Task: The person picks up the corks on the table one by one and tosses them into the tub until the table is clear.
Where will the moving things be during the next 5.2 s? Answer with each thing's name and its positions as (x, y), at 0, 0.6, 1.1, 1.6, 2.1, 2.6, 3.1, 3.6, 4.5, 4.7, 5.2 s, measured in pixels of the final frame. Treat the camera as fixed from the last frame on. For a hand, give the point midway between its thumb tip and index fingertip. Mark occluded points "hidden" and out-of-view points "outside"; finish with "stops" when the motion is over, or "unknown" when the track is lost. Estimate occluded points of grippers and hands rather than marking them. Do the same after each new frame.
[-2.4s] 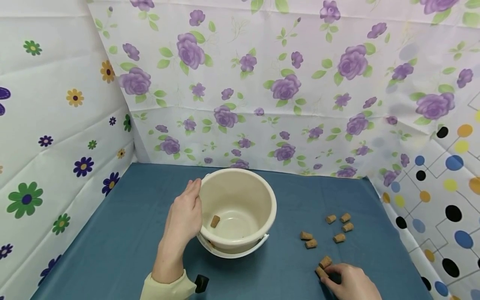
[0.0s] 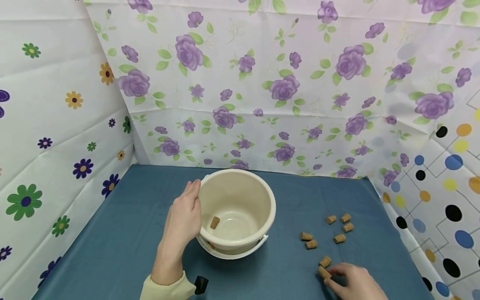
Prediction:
brown cork: (325, 272) (316, 254) (303, 235) (292, 222) (280, 210) (271, 204) (267, 206) (263, 207) (255, 205) (254, 205) (250, 208)
right hand: (319, 277) (310, 256) (297, 234) (286, 222) (276, 212) (268, 205) (264, 206) (260, 207) (252, 206) (250, 206) (248, 208)

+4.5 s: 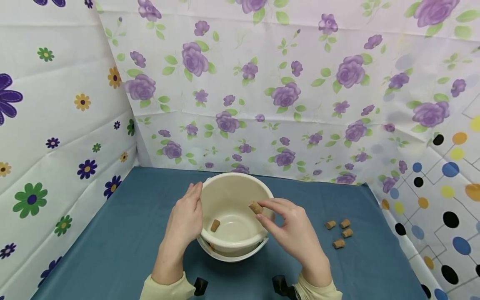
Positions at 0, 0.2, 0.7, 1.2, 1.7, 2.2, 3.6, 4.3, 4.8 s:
brown cork: (257, 208) (256, 207) (252, 210) (252, 208) (248, 225) stops
right hand: (253, 208) (252, 208) (249, 210) (249, 208) (252, 205) (255, 206) (289, 216) (303, 224) (307, 227)

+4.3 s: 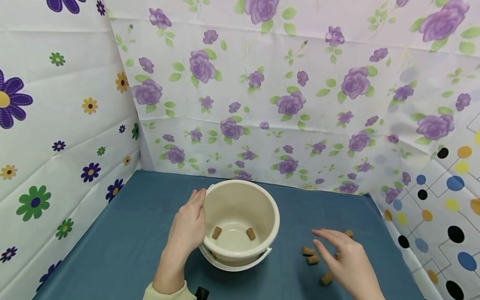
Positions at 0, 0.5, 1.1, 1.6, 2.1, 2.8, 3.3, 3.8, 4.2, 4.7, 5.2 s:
right hand: (306, 233) (311, 237) (316, 242) (320, 247) (322, 254) (322, 264) (319, 275) (319, 276) stops

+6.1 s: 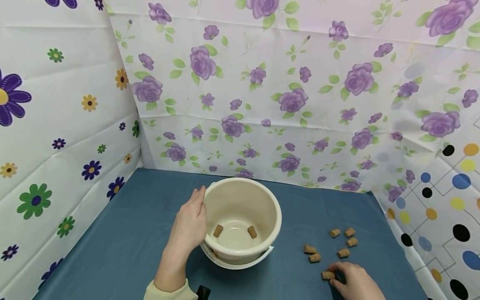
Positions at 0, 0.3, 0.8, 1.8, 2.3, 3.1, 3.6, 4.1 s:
brown cork: (328, 275) (328, 274) (330, 275) (330, 274) (332, 269) (329, 265) (327, 262) (323, 258)
right hand: (323, 278) (323, 276) (325, 278) (326, 277) (325, 269) (322, 264) (321, 261) (317, 257)

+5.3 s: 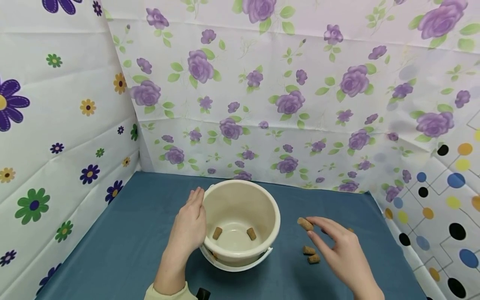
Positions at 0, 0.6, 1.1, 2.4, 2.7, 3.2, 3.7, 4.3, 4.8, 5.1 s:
brown cork: (305, 224) (290, 213) (277, 212) (262, 214) (261, 216) (260, 217) (257, 217) (255, 218) (238, 246) (238, 246)
right hand: (302, 223) (288, 213) (274, 213) (260, 214) (259, 216) (257, 217) (255, 217) (253, 218) stops

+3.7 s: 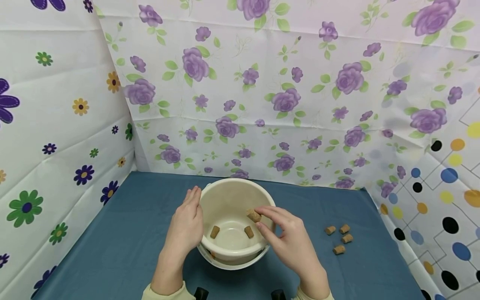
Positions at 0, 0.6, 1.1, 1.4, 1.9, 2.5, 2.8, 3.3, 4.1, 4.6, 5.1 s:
brown cork: (254, 216) (252, 217) (235, 245) stops
right hand: (252, 216) (250, 217) (248, 217) (248, 217) (263, 218) (297, 232) (302, 238) (308, 240) (308, 248) (308, 253) (308, 254)

